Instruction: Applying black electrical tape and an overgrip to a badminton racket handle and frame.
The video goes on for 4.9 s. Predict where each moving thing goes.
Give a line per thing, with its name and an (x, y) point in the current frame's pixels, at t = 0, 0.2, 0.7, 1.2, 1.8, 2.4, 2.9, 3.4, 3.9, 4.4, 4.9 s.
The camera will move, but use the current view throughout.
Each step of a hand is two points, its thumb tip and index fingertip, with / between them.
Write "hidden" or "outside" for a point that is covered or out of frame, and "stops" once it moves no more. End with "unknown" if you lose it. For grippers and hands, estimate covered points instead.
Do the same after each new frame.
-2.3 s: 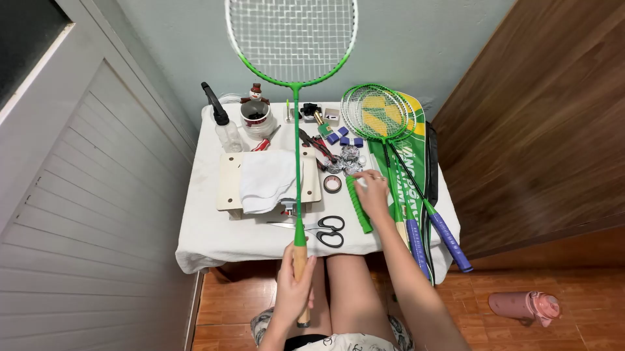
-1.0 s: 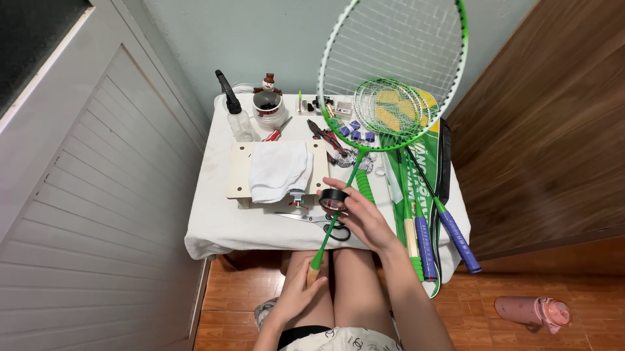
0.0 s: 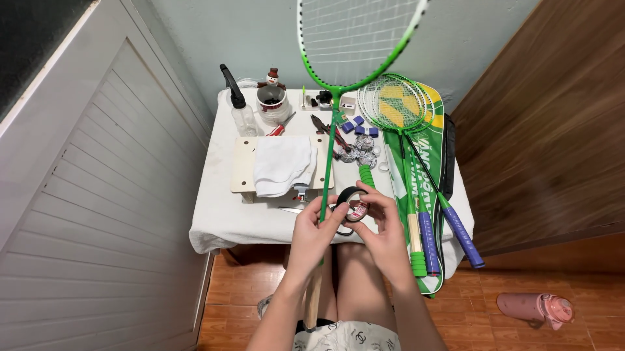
green and white badminton racket with bare wooden handle: (336, 101) (339, 101) (330, 106) (335, 111) (354, 116) (354, 120) (345, 125) (337, 121) (316, 125) (331, 129) (343, 151)
roll of black electrical tape: (353, 204) (355, 202) (359, 205) (359, 204) (345, 206) (348, 207) (347, 211) (347, 207) (347, 210) (346, 216) (376, 188)
left hand: (345, 208)/(343, 200) (347, 210)/(347, 202) (351, 220)/(344, 193) (358, 220)/(353, 208) (349, 218)/(349, 212) (350, 221)/(350, 216) (345, 224)/(347, 219) (352, 213)/(354, 201) (347, 211)/(347, 210) (345, 211)/(346, 201) (338, 215)/(342, 199)
right hand: (348, 225)/(361, 198) (354, 222)/(377, 179) (372, 214)/(386, 181) (353, 224)/(378, 195) (365, 207)/(363, 200) (365, 193)/(365, 190) (372, 189)/(366, 187) (359, 200)/(359, 199) (357, 209)/(354, 203) (356, 218)/(354, 213) (371, 186)/(366, 181)

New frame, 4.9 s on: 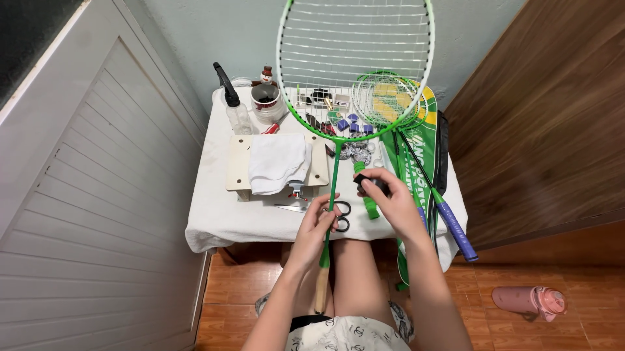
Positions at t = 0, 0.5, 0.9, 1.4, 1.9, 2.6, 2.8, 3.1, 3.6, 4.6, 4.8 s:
green and white badminton racket with bare wooden handle: (338, 149) (332, 158) (334, 159) (336, 161) (333, 164) (332, 165) (332, 167) (328, 166) (331, 164) (325, 160) (324, 159)
roll of black electrical tape: (371, 185) (361, 174) (360, 171) (360, 171) (358, 174) (360, 177) (360, 178) (360, 178) (360, 182) (375, 186) (373, 185)
left hand: (334, 212)/(338, 197) (333, 190)/(340, 185) (332, 190)/(340, 180) (335, 190)/(344, 185) (329, 174)/(339, 195) (335, 193)/(342, 191) (334, 194)/(341, 198) (333, 193)/(326, 187) (331, 189)/(336, 188) (330, 186)/(328, 181) (325, 183)/(328, 180)
right hand: (365, 183)/(360, 178) (344, 176)/(345, 172) (343, 174)/(342, 167) (344, 173)/(344, 167) (340, 176)/(343, 169) (341, 186)/(343, 165) (339, 189)/(350, 169) (354, 187)/(362, 175) (352, 198)/(360, 175) (370, 203)/(378, 184) (369, 201)/(373, 179)

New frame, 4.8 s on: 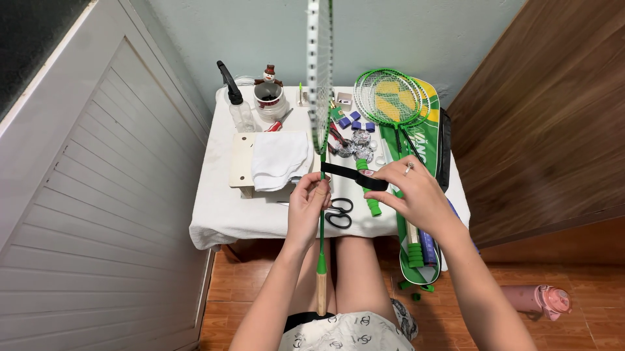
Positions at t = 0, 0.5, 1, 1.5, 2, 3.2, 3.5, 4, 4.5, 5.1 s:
green and white badminton racket with bare wooden handle: (323, 157) (320, 155) (321, 162) (314, 145) (311, 133) (313, 139) (317, 137) (319, 139) (320, 141) (320, 144)
roll of black electrical tape: (372, 182) (374, 180) (375, 187) (368, 168) (361, 161) (357, 164) stops
left hand: (325, 181)/(328, 178) (319, 180)/(327, 183) (324, 187)/(324, 182) (315, 164)/(320, 165) (309, 154)/(317, 159) (310, 162)/(319, 171) (315, 162)/(323, 165) (318, 167)/(324, 168) (315, 165)/(326, 171) (316, 165)/(323, 177)
right hand: (368, 198)/(372, 177) (368, 194)/(372, 173) (368, 202)/(372, 180) (359, 183)/(366, 162) (354, 175)/(363, 154) (351, 178)/(358, 158) stops

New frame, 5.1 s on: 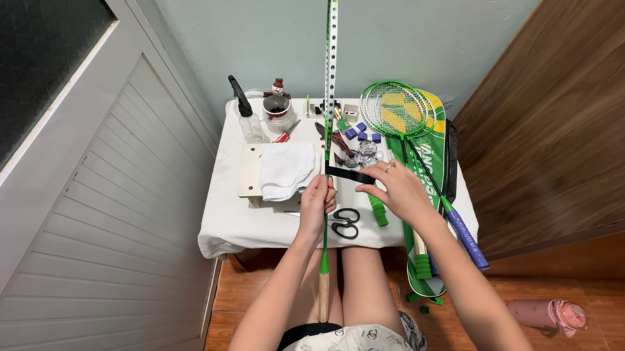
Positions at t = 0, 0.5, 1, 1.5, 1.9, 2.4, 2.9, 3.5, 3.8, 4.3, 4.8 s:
roll of black electrical tape: (362, 177) (363, 181) (361, 178) (356, 184) (354, 182) (366, 187) (366, 189) (361, 188) (366, 186) stops
left hand: (323, 176)/(330, 188) (329, 184)/(333, 191) (324, 180)/(331, 185) (321, 184)/(331, 189) (312, 178)/(322, 188) (315, 179)/(326, 190) (318, 182)/(323, 189) (311, 182)/(326, 186) (319, 184)/(316, 167) (322, 183)/(317, 170) (319, 183)/(308, 165)
right hand: (358, 191)/(364, 174) (357, 195)/(362, 175) (357, 191)/(361, 172) (350, 198)/(360, 182) (350, 198)/(357, 179) (360, 203)/(367, 186) (358, 205)/(368, 188) (354, 202)/(363, 188) (358, 200)/(365, 184) stops

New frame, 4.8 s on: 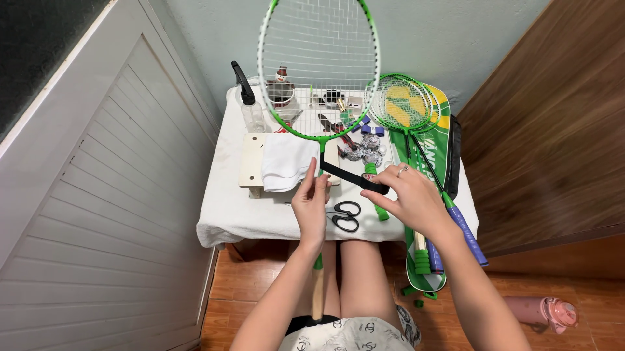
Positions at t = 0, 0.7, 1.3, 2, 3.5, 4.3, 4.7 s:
roll of black electrical tape: (376, 184) (369, 181) (364, 181) (364, 179) (358, 176) stops
left hand: (324, 178)/(313, 159) (325, 182)/(321, 174) (313, 177)/(321, 178) (321, 177)/(322, 179) (316, 178)/(328, 190) (321, 181)/(332, 190) (325, 184)/(329, 180)
right hand: (365, 195)/(373, 182) (361, 192)/(369, 183) (355, 193)/(362, 182) (355, 190)/(364, 182) (350, 187)/(360, 177) (350, 190)/(359, 181) (348, 190)/(355, 177)

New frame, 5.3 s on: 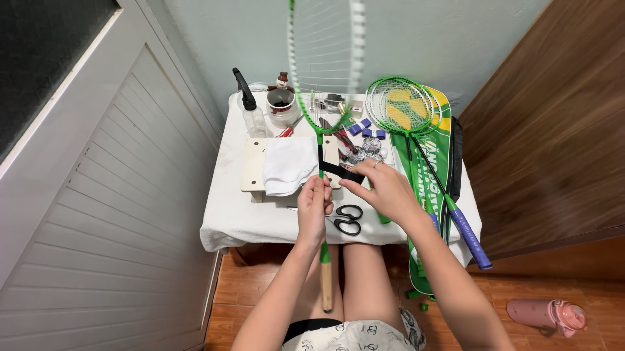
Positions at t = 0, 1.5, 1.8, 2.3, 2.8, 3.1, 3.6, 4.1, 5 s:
green and white badminton racket with bare wooden handle: (319, 139) (329, 138) (328, 141) (318, 135) (319, 139) (319, 141) (320, 138) (316, 139) (346, 128)
right hand: (343, 184)/(353, 174) (354, 181)/(361, 178) (354, 184)/(362, 181) (351, 187)/(356, 177) (353, 187)/(358, 176) (353, 189)/(358, 178) (355, 190)/(364, 181) (347, 191)/(356, 183) (351, 193)/(359, 186)

